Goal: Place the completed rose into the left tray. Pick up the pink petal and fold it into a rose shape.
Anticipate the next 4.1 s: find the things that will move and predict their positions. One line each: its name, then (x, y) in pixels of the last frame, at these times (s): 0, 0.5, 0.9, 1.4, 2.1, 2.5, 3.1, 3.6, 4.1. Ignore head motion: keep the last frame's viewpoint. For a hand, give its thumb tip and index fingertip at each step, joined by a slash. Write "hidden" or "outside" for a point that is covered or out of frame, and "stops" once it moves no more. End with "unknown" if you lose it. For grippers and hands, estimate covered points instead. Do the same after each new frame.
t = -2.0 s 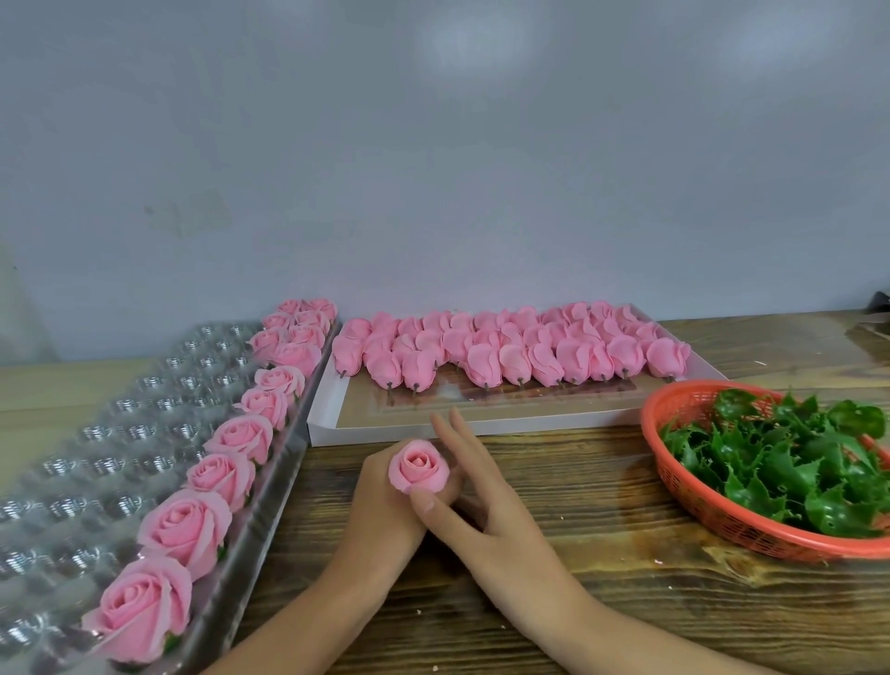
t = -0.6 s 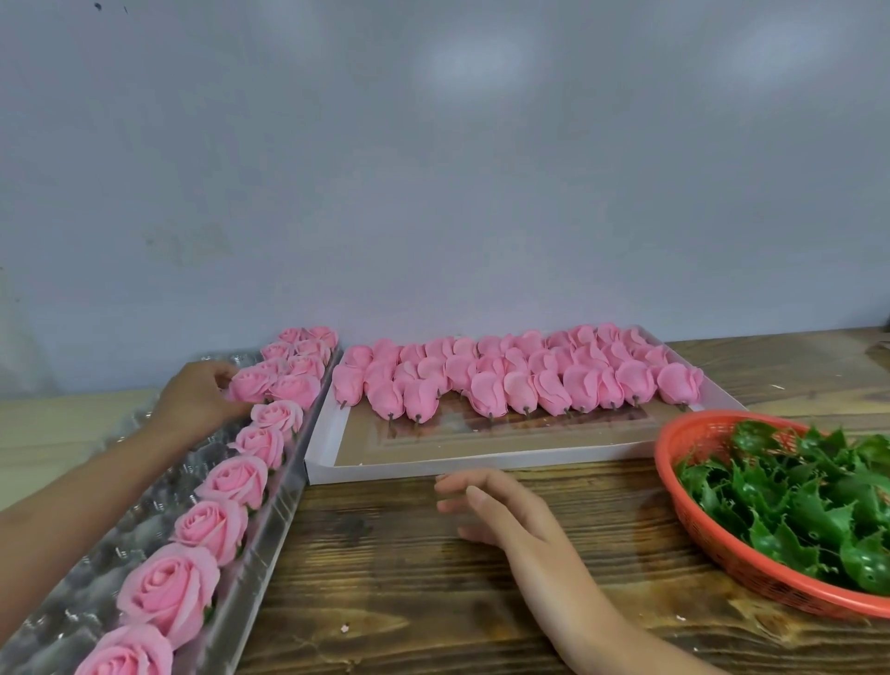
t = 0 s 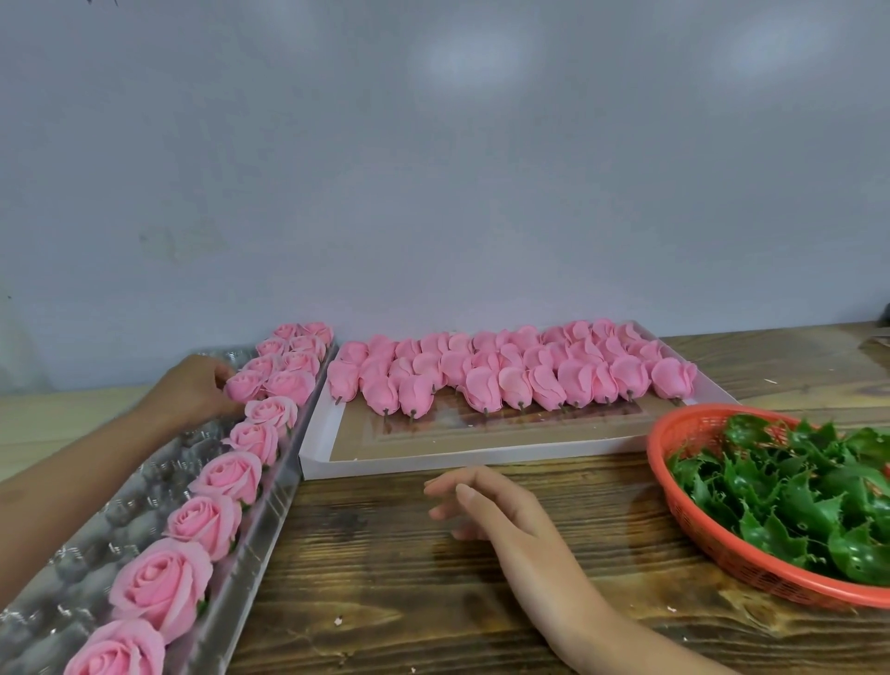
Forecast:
pink rose bud: (416, 395) (416, 395) (416, 395) (425, 389) (447, 370) (424, 483) (431, 506) (435, 519) (426, 538)
left hand: (250, 412)/(233, 407) (248, 414)/(245, 403) (238, 350)/(251, 312) (423, 387)/(413, 396) (448, 376)/(433, 345) (450, 506)/(434, 468) (463, 530)/(428, 501) (463, 538)/(448, 517) (463, 539)/(446, 550)
right hand: (459, 490)/(426, 499) (456, 490)/(426, 504) (450, 495)/(422, 510) (448, 500)/(423, 510) (470, 486)/(444, 493) (470, 484)/(452, 478) (428, 528)/(440, 490) (429, 531)/(435, 501) (410, 558)/(420, 522)

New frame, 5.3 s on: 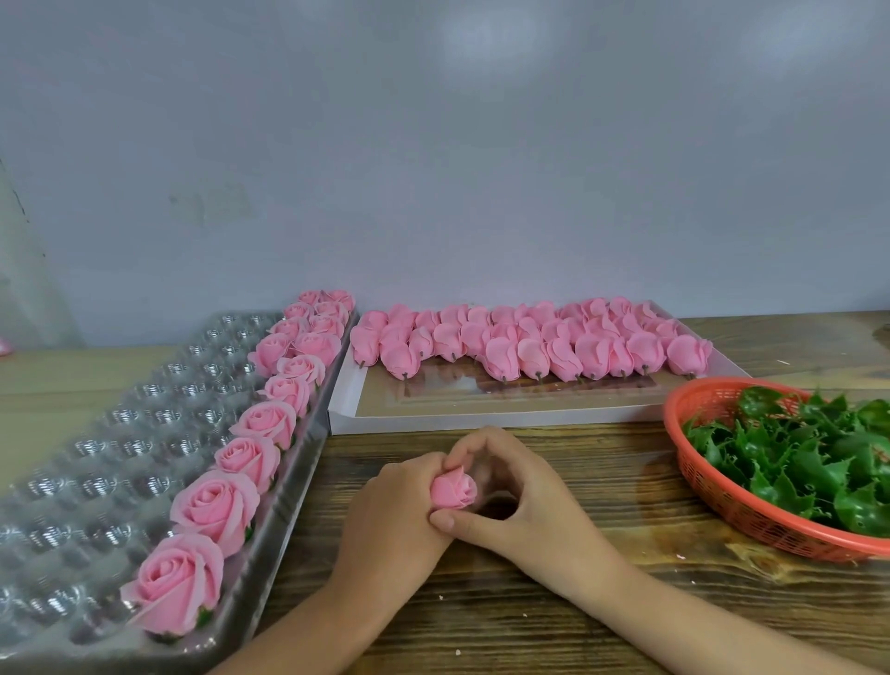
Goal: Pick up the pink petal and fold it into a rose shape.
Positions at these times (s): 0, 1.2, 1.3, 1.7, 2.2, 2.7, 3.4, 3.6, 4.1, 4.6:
left hand: (474, 485)/(467, 494) (483, 489)/(471, 499) (480, 486)/(469, 499) (484, 490)/(472, 501) (491, 499)/(470, 516) (483, 485)/(476, 513) (480, 491)/(467, 503) (485, 491)/(477, 502) (480, 496)/(477, 518) (485, 499)/(475, 515)
right hand: (429, 518)/(445, 472) (449, 493)/(449, 487) (443, 494)/(448, 477) (446, 494)/(451, 489) (454, 484)/(462, 487) (442, 495)/(453, 487) (441, 497)/(454, 477) (442, 501)/(445, 491) (442, 503)/(453, 490) (442, 504)/(452, 478)

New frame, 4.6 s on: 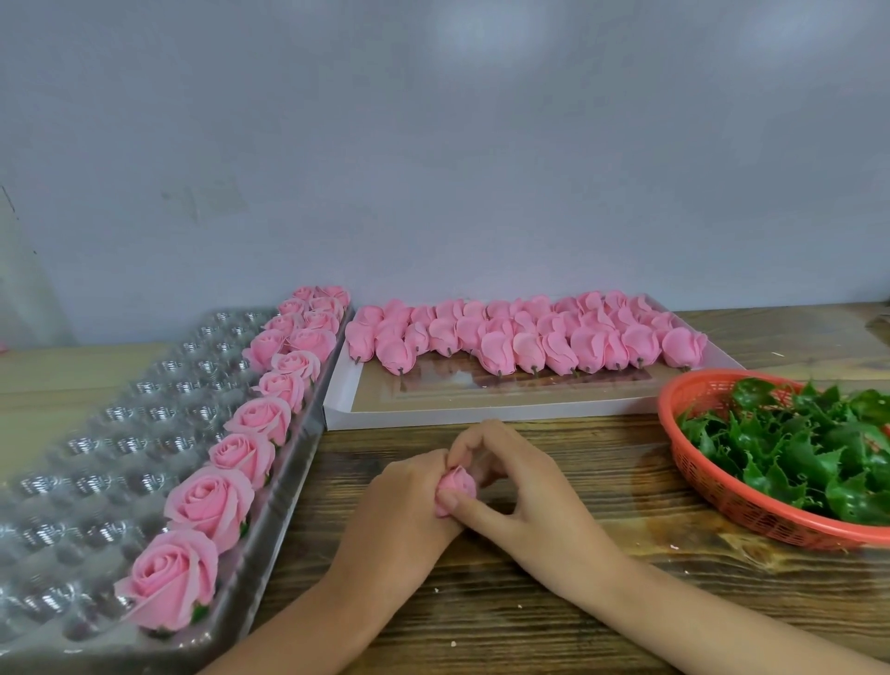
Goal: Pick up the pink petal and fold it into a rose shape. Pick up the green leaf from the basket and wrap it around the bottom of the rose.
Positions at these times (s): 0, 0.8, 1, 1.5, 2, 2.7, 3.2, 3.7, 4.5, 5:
pink rose bud: (455, 490) (450, 498) (451, 489) (450, 502) (454, 491) (450, 488) (452, 497) (446, 484) (438, 480) (411, 454)
green leaf calyx: (754, 394) (754, 394) (754, 394) (754, 394) (754, 394) (754, 394) (754, 394) (756, 378) (759, 361) (624, 336)
left hand: (480, 492)/(470, 508) (484, 496)/(480, 506) (481, 489)/(476, 500) (489, 492)/(486, 494) (478, 494)/(474, 493) (478, 487)/(468, 485) (487, 490)/(479, 488) (484, 477)/(450, 503) (477, 466)/(453, 496) (446, 421)/(448, 470)
right hand: (437, 498)/(447, 471) (441, 498)/(441, 495) (436, 505)/(446, 477) (439, 494)/(443, 498) (437, 507)/(450, 477) (438, 499)/(446, 477) (445, 494)/(445, 491) (573, 355)/(578, 364) (759, 358)/(766, 350) (613, 329)/(607, 329)

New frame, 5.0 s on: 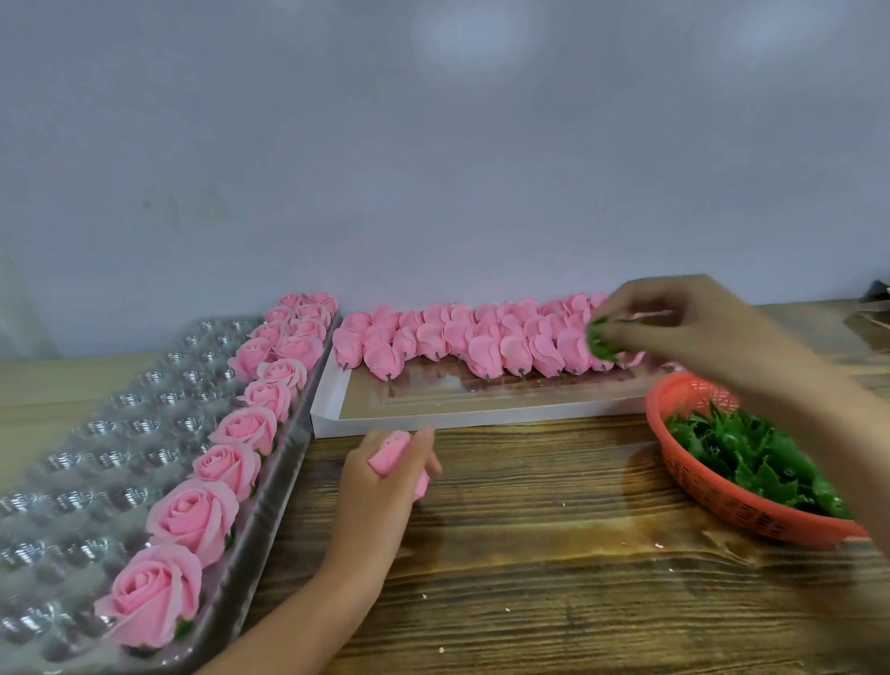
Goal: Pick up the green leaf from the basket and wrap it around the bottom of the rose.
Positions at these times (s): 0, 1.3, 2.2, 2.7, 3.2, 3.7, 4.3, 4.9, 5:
pink rose bud: (398, 461) (433, 426) (452, 433) (455, 432) (454, 432) (442, 427) (449, 429) stops
green leaf calyx: (602, 340) (461, 466) (471, 464) (470, 462) stops
left hand: (433, 427)/(436, 476) (447, 395)/(468, 421) (480, 399)/(494, 429) (487, 405)/(500, 435) (483, 406)/(496, 435) (472, 399)/(485, 429) (483, 401)/(493, 423) (494, 407)/(497, 419) (492, 406)/(502, 417)
right hand: (595, 332)/(588, 332) (467, 452)/(454, 456) (471, 450)/(448, 455) (466, 448)/(444, 452) (469, 450)/(445, 453) (471, 443)/(453, 446) stops

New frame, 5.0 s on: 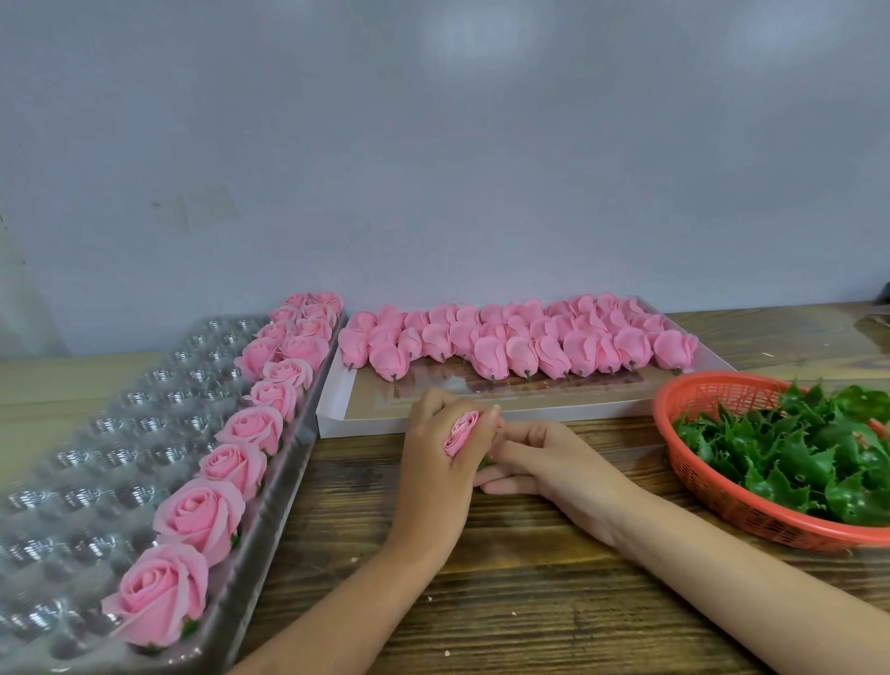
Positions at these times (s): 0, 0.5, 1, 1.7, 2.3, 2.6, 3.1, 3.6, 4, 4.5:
pink rose bud: (460, 431) (445, 426) (460, 434) (472, 430) (488, 426) (474, 434) (477, 440) (475, 444) (473, 446) (480, 453)
left hand: (498, 407)/(508, 418) (475, 399)/(494, 405) (487, 403)/(508, 409) (520, 425)/(509, 409) (519, 473)/(512, 418) (500, 450)/(504, 432) (509, 462)/(504, 419) (506, 454)/(501, 443) (513, 450)/(509, 430) (523, 467)/(535, 456)
right hand: (480, 447)/(458, 451) (482, 448)/(460, 437) (466, 483)/(463, 445) (468, 459)/(461, 420) (478, 452)/(477, 418) (465, 459)/(465, 421) (476, 453)/(466, 431) (471, 455)/(470, 433) (466, 453)/(466, 424) (490, 423)/(484, 415)

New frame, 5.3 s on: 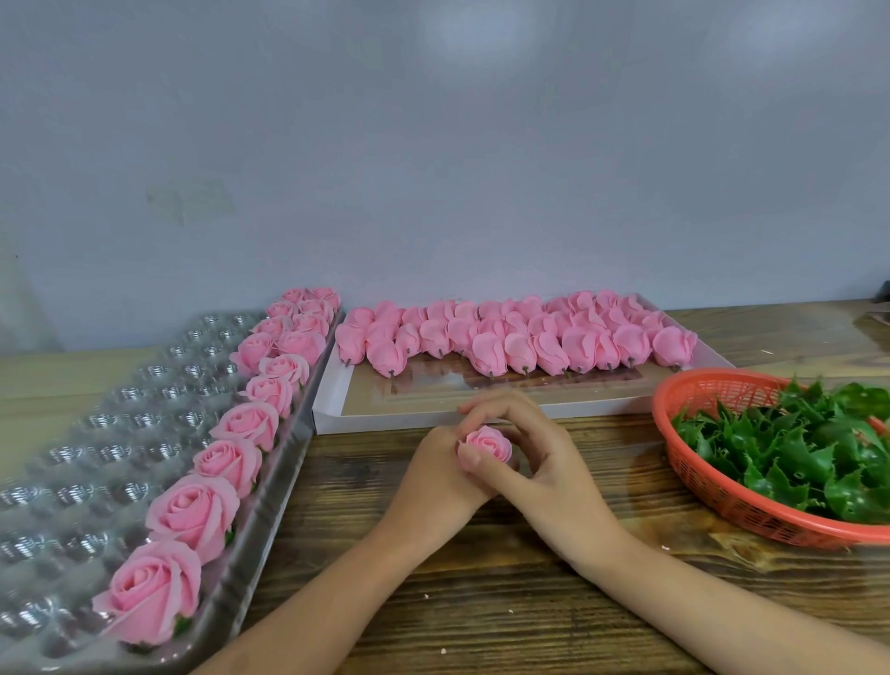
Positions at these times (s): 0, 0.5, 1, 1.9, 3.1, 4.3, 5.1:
pink rose bud: (485, 447) (482, 445) (477, 444) (481, 450) (479, 453) (472, 445) (450, 433)
left hand: (517, 457)/(521, 452) (513, 458)/(524, 459) (516, 460)/(529, 456) (514, 457)/(524, 464) (509, 456)/(505, 476) (516, 455)/(525, 466) (494, 437)/(495, 447)
right hand: (461, 448)/(460, 436) (452, 459)/(455, 431) (454, 455)/(450, 433) (450, 468)/(451, 451) (452, 469)/(451, 453) (452, 452)/(452, 415) (451, 456)/(436, 392)

